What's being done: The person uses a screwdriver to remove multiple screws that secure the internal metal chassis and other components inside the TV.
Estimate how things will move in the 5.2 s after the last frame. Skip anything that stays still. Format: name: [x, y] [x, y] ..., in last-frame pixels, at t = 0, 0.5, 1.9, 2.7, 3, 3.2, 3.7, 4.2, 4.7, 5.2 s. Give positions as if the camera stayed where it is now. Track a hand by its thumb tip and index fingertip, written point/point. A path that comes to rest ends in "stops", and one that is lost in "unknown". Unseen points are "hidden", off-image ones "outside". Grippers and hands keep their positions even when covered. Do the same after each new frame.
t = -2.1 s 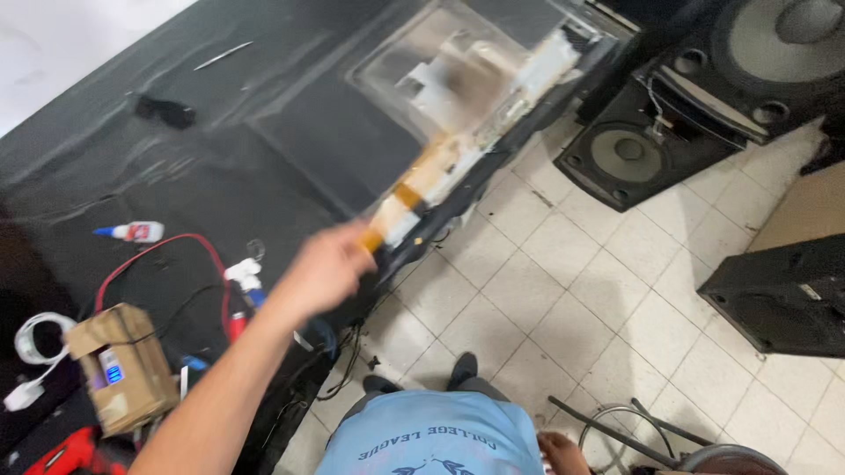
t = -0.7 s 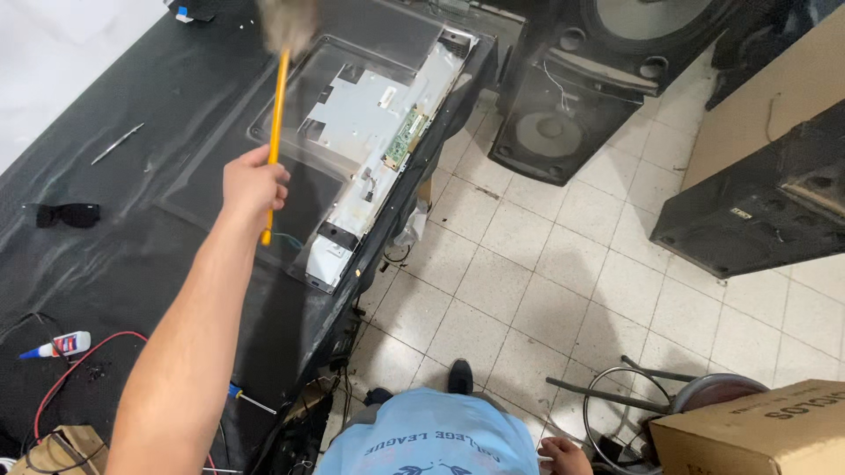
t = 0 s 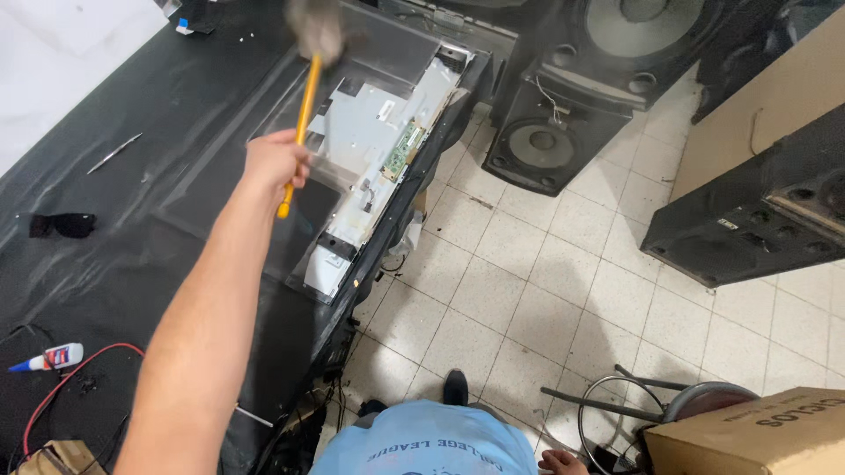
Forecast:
feather duster with yellow handle: [308, 99] [382, 101] [488, 182] [486, 280] [444, 307] [378, 296] [266, 258] [302, 270] [301, 382] [322, 369]
left hand: [305, 159]/[297, 136] [355, 159]/[356, 128] [466, 212]/[465, 194] [460, 341]/[450, 312] [401, 380]/[402, 349] [329, 374]/[333, 335] [216, 354]/[223, 315] [244, 331]/[260, 296] [257, 468]/[276, 409] [304, 443]/[332, 391]
right hand: [541, 448]/[542, 454] [543, 451]/[541, 454] [589, 451]/[587, 463] [609, 431]/[604, 432] [607, 447]/[603, 452] [589, 457]/[585, 460] outside outside outside outside

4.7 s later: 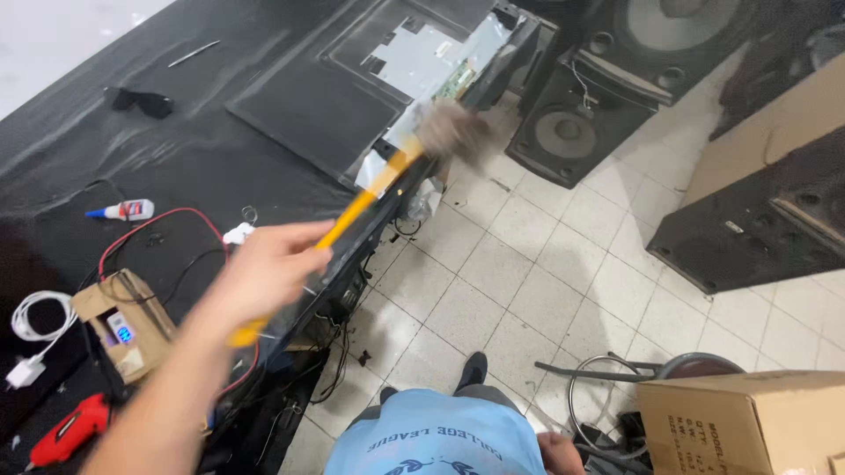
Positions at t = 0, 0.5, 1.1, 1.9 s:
feather duster with yellow handle: [367, 201] [388, 187] [439, 235] [415, 222]
left hand: [326, 254]/[340, 225] [367, 240]/[389, 215] [430, 283]/[421, 256] [429, 290]/[399, 263]
right hand: [535, 441]/[542, 456] [537, 398]/[538, 410] [581, 351]/[579, 355] [582, 330]/[576, 336]

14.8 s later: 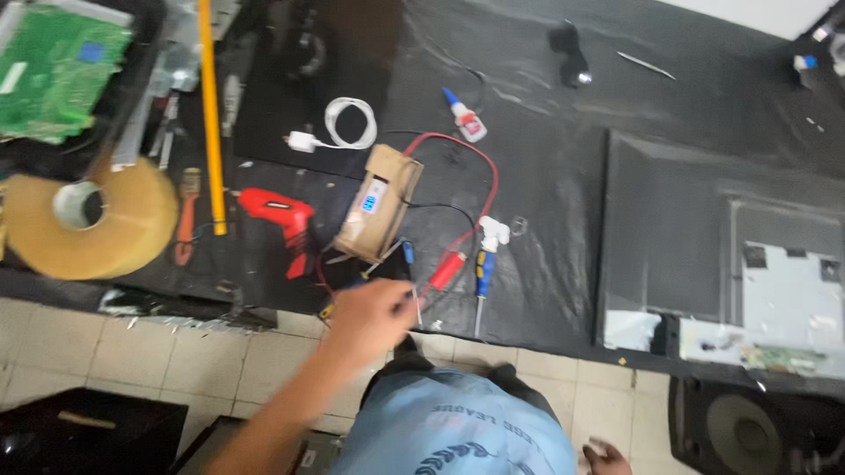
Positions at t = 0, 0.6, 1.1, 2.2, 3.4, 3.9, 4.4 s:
blue and yellow screwdriver: [483, 284] [538, 287] [652, 312] [671, 372] hidden hidden hidden
left hand: [419, 302]/[411, 290] [523, 276]/[513, 263] [616, 309]/[606, 298] [636, 372]/[637, 374] [606, 353]/[612, 355] [615, 346]/[619, 351] [593, 356]/[599, 369]
right hand: [584, 442]/[589, 443] [623, 392]/[622, 378] [717, 363]/[717, 351] [685, 368]/[683, 356] [599, 342]/[596, 339] [608, 341]/[604, 339] [609, 339]/[604, 341]

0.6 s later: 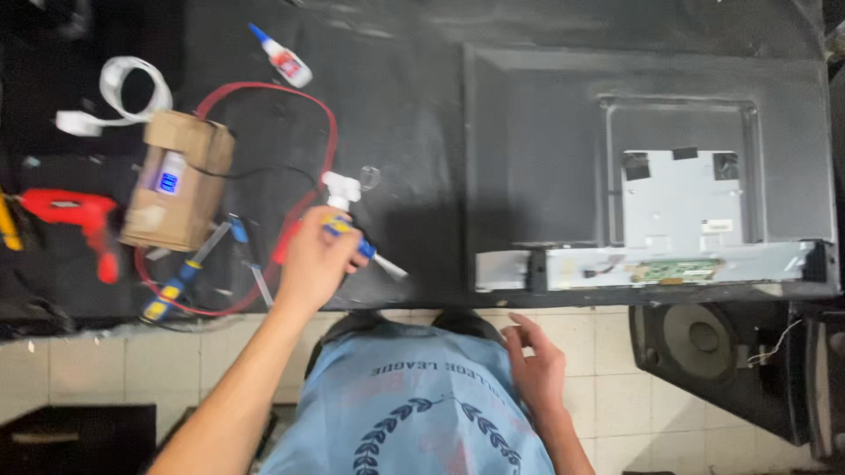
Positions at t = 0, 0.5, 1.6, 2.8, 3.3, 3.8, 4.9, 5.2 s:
blue and yellow screwdriver: [362, 247] [474, 256] [512, 316] hidden hidden hidden hidden hidden
left hand: [355, 236]/[349, 222] [454, 256]/[440, 246] [492, 318]/[491, 320] [470, 300]/[476, 302] [478, 292]/[483, 297] [462, 305]/[467, 318] [467, 296]/[470, 298] [465, 296]/[468, 296]
right hand: [510, 334]/[510, 319] [587, 291]/[586, 279] [549, 303]/[547, 291] [473, 288]/[473, 285] [482, 285]/[480, 283] stops

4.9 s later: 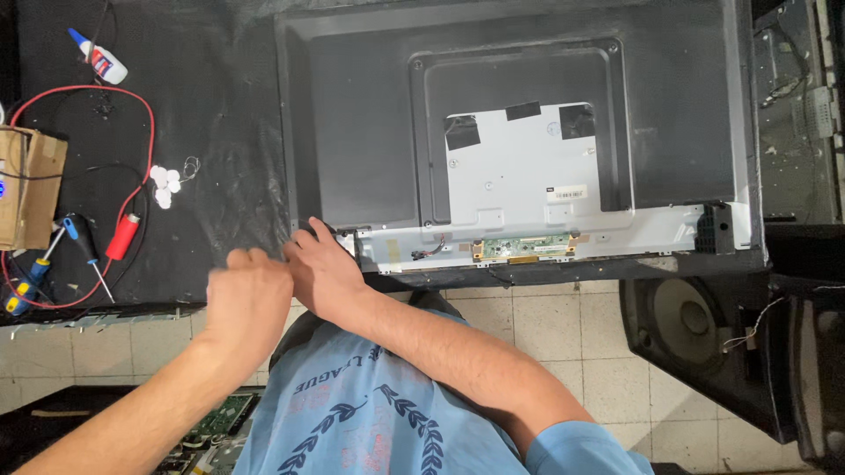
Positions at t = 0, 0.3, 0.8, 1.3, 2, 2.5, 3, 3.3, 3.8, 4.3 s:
left hand: [262, 287]/[264, 288] [262, 286]/[265, 287] [261, 284]/[258, 298] [255, 289]/[254, 298] [328, 279]/[328, 273] [315, 249]/[320, 256] [322, 242]/[311, 245] [330, 252]/[318, 261] [357, 251]/[319, 263] [356, 277]/[356, 276]
right hand: [289, 268]/[298, 272] [289, 271]/[296, 271] [285, 275]/[296, 275] [286, 275]/[300, 278] [298, 282]/[291, 286] [297, 284]/[290, 283] [342, 304]/[336, 298] [294, 304]/[288, 295] [288, 293]/[283, 279] [287, 282]/[289, 274]

